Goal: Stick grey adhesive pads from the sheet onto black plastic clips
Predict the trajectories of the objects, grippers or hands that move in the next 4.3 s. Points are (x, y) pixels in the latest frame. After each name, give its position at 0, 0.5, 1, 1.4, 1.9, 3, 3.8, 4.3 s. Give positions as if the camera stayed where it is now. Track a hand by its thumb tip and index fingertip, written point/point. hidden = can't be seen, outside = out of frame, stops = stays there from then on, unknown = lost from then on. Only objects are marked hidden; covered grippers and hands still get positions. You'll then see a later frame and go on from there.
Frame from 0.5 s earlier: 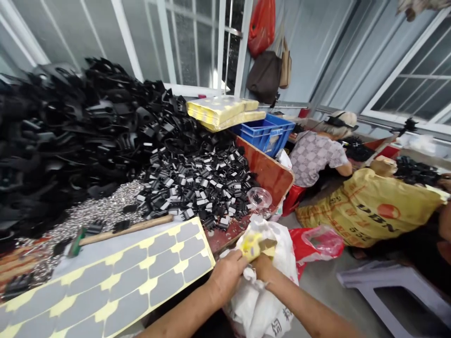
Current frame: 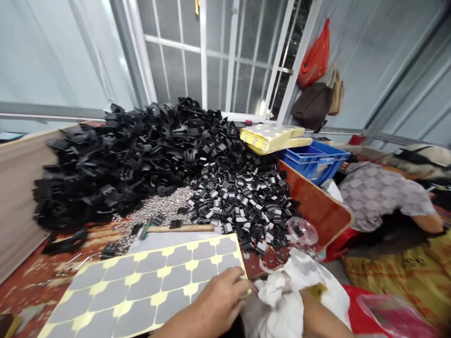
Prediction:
bunch of black plastic clips: hidden (144, 152) (125, 148) (159, 171) (196, 186) hidden hidden hidden
black plastic clip: hidden hidden hidden hidden hidden (191, 195) (174, 255) (155, 282)
grey adhesive pad: (138, 305) (138, 305) (138, 305) (138, 305) (138, 305) (138, 305) outside (151, 299)
left hand: (231, 293)/(240, 290) (179, 283)/(192, 254) (195, 262)/(204, 248) (189, 279)/(196, 250) (195, 271)/(202, 247) (157, 237)/(164, 229) (179, 256)/(177, 239) (144, 267)/(161, 258)

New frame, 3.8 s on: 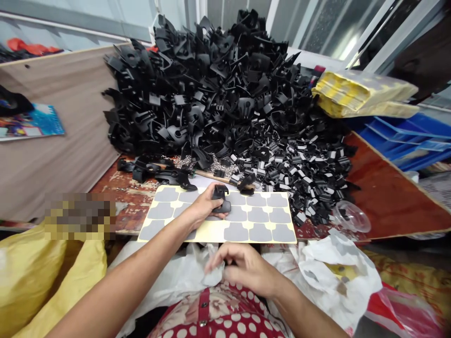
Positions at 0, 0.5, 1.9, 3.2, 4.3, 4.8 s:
black plastic clip: (221, 199) (211, 217) (203, 224) (202, 230) (172, 272) (167, 279)
black plastic clip: (246, 186) (246, 186) (246, 186) (246, 186) (246, 186) (206, 223)
grey adhesive pad: (214, 273) (217, 229) (211, 235) (206, 243) (170, 279) (166, 282)
left hand: (227, 202)/(223, 187) (204, 202)/(214, 199) (215, 223)/(202, 211) (204, 231)/(205, 224) (169, 274)/(175, 261) (205, 215)/(209, 193)
right hand: (221, 273)/(211, 266) (231, 220)/(232, 218) (222, 233)/(216, 227) (218, 223)/(214, 225) (254, 200)/(246, 195) (224, 217)/(222, 215)

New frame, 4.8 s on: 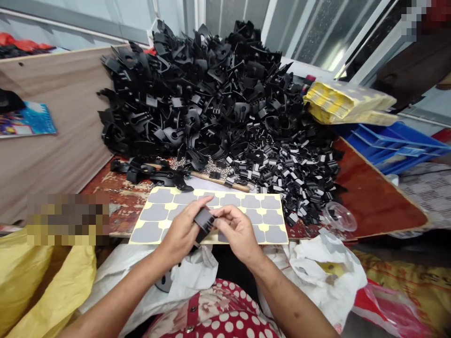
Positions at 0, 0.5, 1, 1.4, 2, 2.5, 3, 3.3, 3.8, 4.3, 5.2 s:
black plastic clip: (204, 223) (196, 212) (187, 199) (200, 218) (195, 219) (191, 220) (185, 229) (167, 265) hidden hidden hidden
black plastic clip: hidden hidden hidden hidden hidden hidden hidden (194, 200) (165, 222) (185, 197) (190, 212)
grey adhesive pad: (210, 214) (210, 214) (211, 231) (206, 228) (201, 228) (201, 232) (194, 244) hidden hidden hidden hidden
grey adhesive pad: (210, 199) (210, 199) (210, 199) (210, 199) (210, 199) (210, 199) (210, 199) (210, 199) (210, 199) (208, 199) (194, 223)
left hand: (202, 216)/(207, 195) (193, 212)/(194, 191) (194, 199)/(186, 186) (191, 204)/(204, 200) (187, 205)/(201, 202) (204, 217)/(195, 206) (193, 235)/(192, 212) (162, 271)/(184, 248) (171, 219)/(162, 200) (188, 194)/(182, 186) (182, 201)/(192, 198)
right hand: (220, 218)/(219, 215) (221, 224)/(213, 223) (230, 226)/(230, 221) (219, 218)/(220, 214) (215, 219)/(215, 217) (210, 228)/(205, 220) (202, 230)/(202, 219) (189, 204)/(187, 200) (182, 235)/(169, 232) (223, 207)/(216, 207) (209, 213)/(208, 209)

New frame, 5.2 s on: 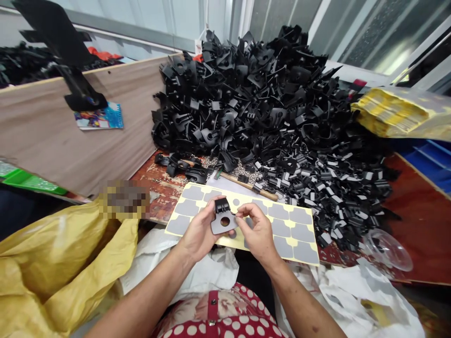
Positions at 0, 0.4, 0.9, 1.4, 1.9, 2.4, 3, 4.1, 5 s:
black plastic clip: (223, 213) (221, 213) (217, 252) hidden hidden hidden hidden hidden hidden
black plastic clip: hidden hidden (227, 158) (227, 153) (214, 204) (220, 198) (220, 212) (214, 215) (183, 239)
grey adhesive pad: (205, 230) (205, 230) (205, 230) (205, 230) (205, 230) (216, 263) (221, 223) (221, 228) (196, 231)
left hand: (217, 201)/(224, 199) (229, 217)/(221, 200) (214, 249)/(225, 234) (202, 254)/(215, 243) (220, 206)/(218, 185) (226, 200)/(225, 187) (214, 200)/(222, 198) (222, 217)/(214, 205) (191, 236)/(196, 227)
right hand: (239, 217)/(238, 213) (237, 222)/(234, 214) (228, 241)/(224, 224) (228, 157)/(228, 147) (232, 211)/(223, 199) (214, 271)/(205, 264) (235, 218)/(235, 213) (232, 224)/(233, 215) (239, 217)/(236, 222)

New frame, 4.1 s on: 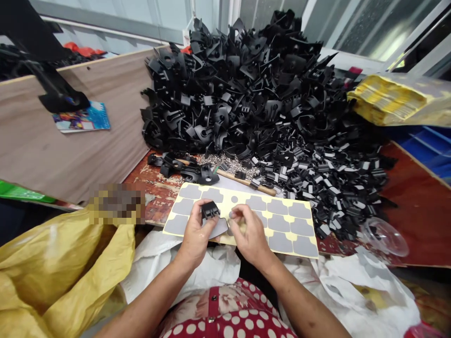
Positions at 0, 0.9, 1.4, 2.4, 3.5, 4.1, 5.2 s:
black plastic clip: (211, 215) (179, 243) hidden hidden hidden hidden hidden
black plastic clip: (208, 175) (208, 175) (208, 175) (216, 185) (213, 207) (208, 207) hidden
grey adhesive pad: (218, 227) (192, 232) hidden hidden hidden hidden hidden
grey adhesive pad: (207, 210) (207, 210) (207, 210) (206, 209) (215, 217) (214, 221) hidden
left hand: (220, 217)/(211, 205) (189, 238)/(192, 228) (187, 255)/(195, 246) (222, 187)/(220, 174) (206, 195)/(215, 192) (219, 210)/(210, 198) (185, 241)/(192, 230)
right hand: (230, 223)/(230, 214) (237, 216)/(234, 220) (230, 185)/(221, 180) (219, 227)/(213, 222) (229, 210)/(230, 209) (224, 219)/(220, 206) (205, 159)/(199, 156)

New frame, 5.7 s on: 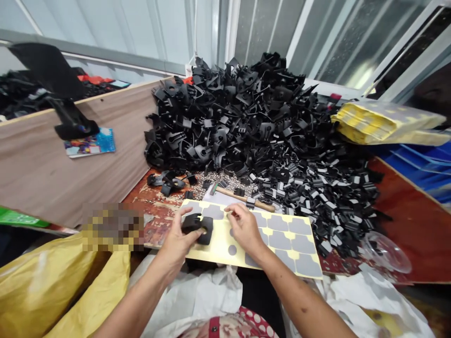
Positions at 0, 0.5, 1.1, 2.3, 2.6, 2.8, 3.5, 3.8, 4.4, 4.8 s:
yellow sheet of grey pads: (247, 237) (247, 237) (247, 237) (247, 237) (247, 237) (247, 237) (247, 237) (266, 234) (282, 233) (282, 233)
black plastic clip: (198, 227) (196, 211) (204, 220) (205, 231) (199, 266) (203, 273) (195, 302) stops
black plastic clip: hidden hidden hidden hidden hidden (286, 185) (196, 230) (181, 227) (229, 218) (225, 222)
grey adhesive pad: (214, 212) (217, 213) (219, 231) (212, 246) (211, 274) (208, 279) (199, 295) stops
grey adhesive pad: (176, 246) (176, 246) (176, 246) (176, 246) (176, 246) (176, 246) (176, 246) (176, 246) (176, 246) (234, 248)
left hand: (205, 232)/(196, 210) (201, 212)/(193, 200) (204, 214)/(203, 203) (214, 230)/(204, 219) (209, 267)/(204, 245) (198, 284)/(206, 255) (202, 224)/(194, 214) (193, 225)/(185, 215) (235, 221)/(233, 208) (231, 217)/(229, 207)
right hand: (227, 219)/(220, 217) (228, 218)/(220, 218) (234, 225)/(235, 217) (220, 241)/(213, 233) (231, 242)/(234, 235) (281, 186)/(277, 182) (214, 235)/(211, 224) (246, 248)/(240, 226) (236, 271)/(224, 265) (248, 246)/(247, 241)

